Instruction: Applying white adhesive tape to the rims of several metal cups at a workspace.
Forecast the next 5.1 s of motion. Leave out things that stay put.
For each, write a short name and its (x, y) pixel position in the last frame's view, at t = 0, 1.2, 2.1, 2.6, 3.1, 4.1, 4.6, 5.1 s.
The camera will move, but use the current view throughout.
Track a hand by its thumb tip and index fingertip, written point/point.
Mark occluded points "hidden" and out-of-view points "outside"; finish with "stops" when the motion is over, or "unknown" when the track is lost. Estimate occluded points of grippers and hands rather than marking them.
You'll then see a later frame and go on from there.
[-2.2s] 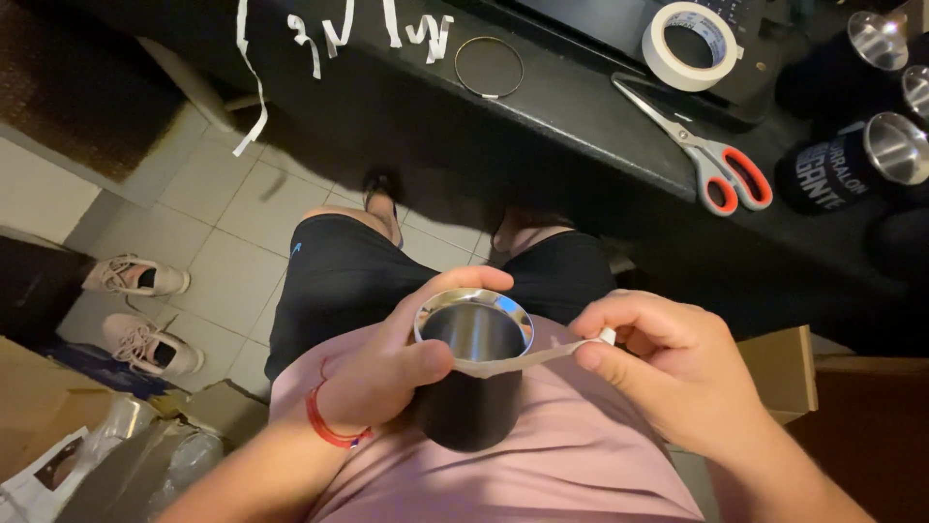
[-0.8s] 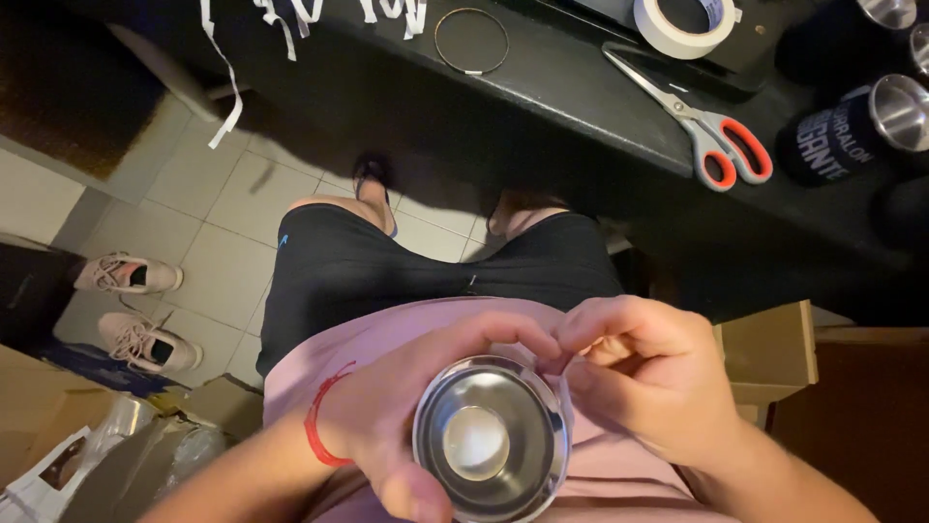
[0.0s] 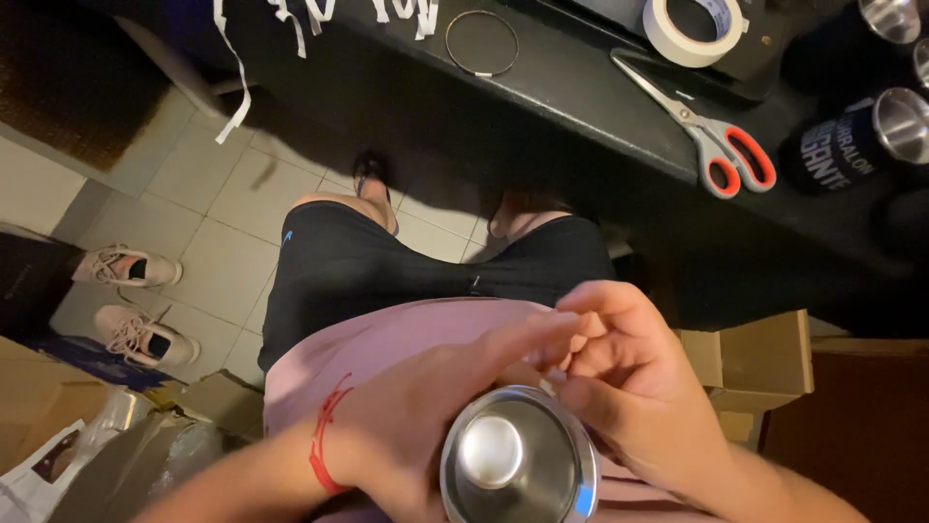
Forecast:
black metal cup with steel rim: (518, 458) (553, 383) (508, 394) (498, 390) (503, 397) (495, 397) (500, 394) (499, 385)
thin white tape strip: (566, 395) (544, 363) (520, 374) (521, 361) (539, 360) (528, 369) (529, 355) (526, 354)
left hand: outside/(571, 324) (575, 424)/(524, 379) (547, 435)/(504, 390) (534, 429)/(500, 393) (551, 393)/(467, 380) (513, 418)/(512, 384) (515, 410)/(510, 377) (514, 404)/(512, 371)
right hand: (554, 378)/(565, 320) (573, 323)/(542, 258) (555, 362)/(564, 367) (594, 358)/(583, 355) (601, 320)/(594, 332) (587, 375)/(614, 397) (579, 341)/(598, 357) (589, 354)/(611, 376)

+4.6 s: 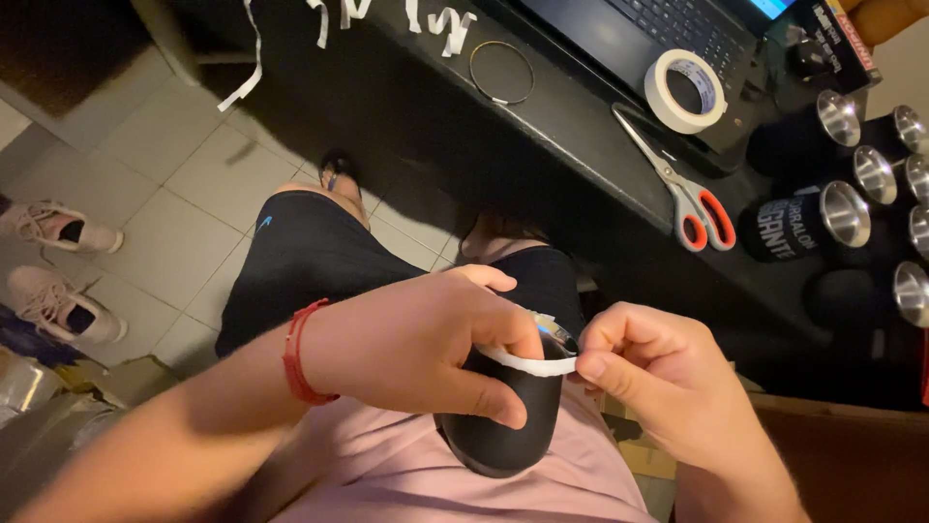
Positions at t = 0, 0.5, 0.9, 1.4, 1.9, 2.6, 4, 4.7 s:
black metal cup with steel rim: (508, 401) (507, 392) (516, 393) (509, 405) (495, 402) (495, 411) (548, 421) (561, 401)
thin white tape strip: (534, 368) (535, 365) (532, 368) (520, 385) (506, 376) (521, 388) (587, 394) (586, 381)
left hand: (524, 417)/(517, 386) (525, 411)/(520, 380) (545, 421)/(521, 391) (541, 397)/(490, 402) (507, 384)/(468, 384) (488, 382)/(507, 372) (572, 397)/(538, 392) (547, 394)/(550, 371)
right hand: (580, 360)/(593, 377) (590, 372)/(605, 395) (571, 362)/(590, 378) (550, 374)/(581, 362) (559, 380)/(553, 369) (562, 380)/(527, 391) (628, 399)/(585, 398) (644, 292)/(567, 280)

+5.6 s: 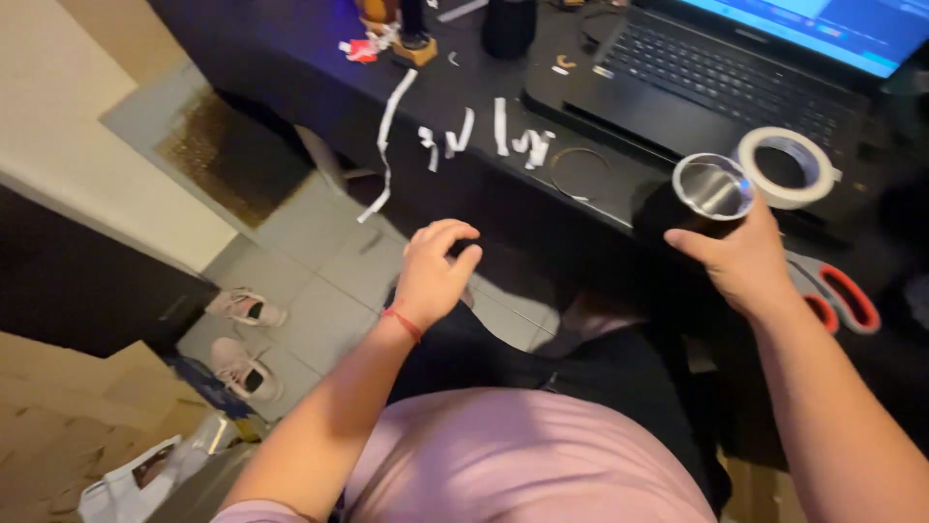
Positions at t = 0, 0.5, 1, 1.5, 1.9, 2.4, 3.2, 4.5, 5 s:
straight white tape strip: (501, 126) (501, 126) (501, 126) (501, 126) (501, 126) (501, 126) (501, 126) (666, 261) (671, 258)
left hand: (473, 251)/(478, 237) (374, 144)/(373, 124) (380, 111)/(381, 122) (400, 108)/(413, 99) (458, 108)/(464, 104) (498, 106)/(495, 96) (495, 103)/(494, 83) (633, 223)/(637, 230) (673, 247)/(672, 253)
right hand: (671, 235)/(713, 180) (741, 281)/(779, 242) (703, 361)/(694, 347) (661, 365)/(652, 350) (649, 372)/(639, 358) (648, 380)/(638, 366) (648, 376)/(635, 362) (703, 203)/(707, 196) (659, 273)/(659, 271)

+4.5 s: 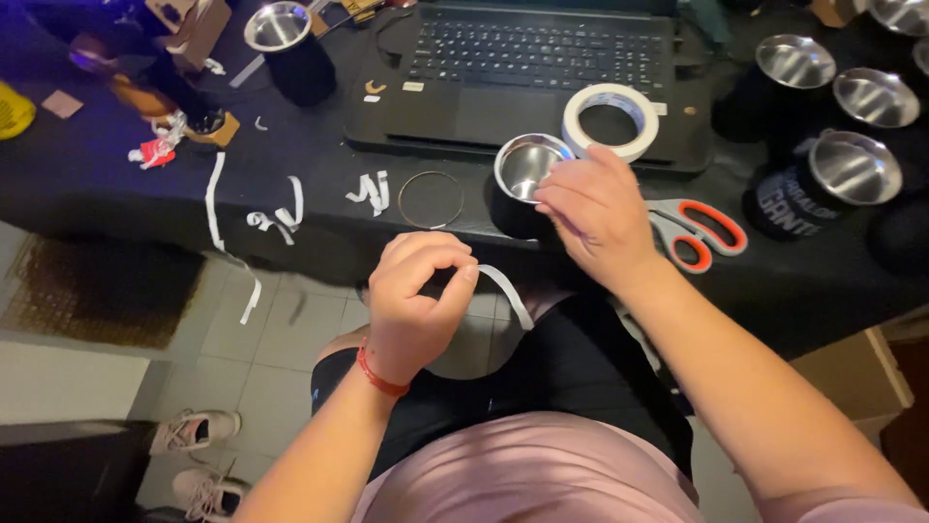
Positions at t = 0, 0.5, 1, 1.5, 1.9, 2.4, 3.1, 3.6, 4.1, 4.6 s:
straight white tape strip: (509, 291) (518, 280) (525, 290) (357, 273) (337, 234) stops
curled white tape strip: (269, 225) (269, 225) (269, 225) (269, 225) (269, 225) (269, 225) (269, 225) (250, 240) (511, 375) (620, 341)
left hand: (468, 258)/(474, 265) (511, 272)/(512, 279) (504, 281)/(492, 267) (344, 251)/(341, 261) (333, 209)/(325, 211) (246, 224)/(285, 195) (224, 233)/(246, 196) (215, 221)/(240, 236) (481, 329)/(487, 329) (551, 214)/(502, 106)
right hand: (535, 202)/(538, 192) (521, 289)/(522, 287) (542, 289)/(537, 303) (529, 343)/(516, 334) (542, 350)/(532, 337) (548, 358)/(536, 343) (550, 362)/(537, 347) (553, 368)/(537, 347) (486, 348)/(474, 332) (603, 323)/(600, 344)

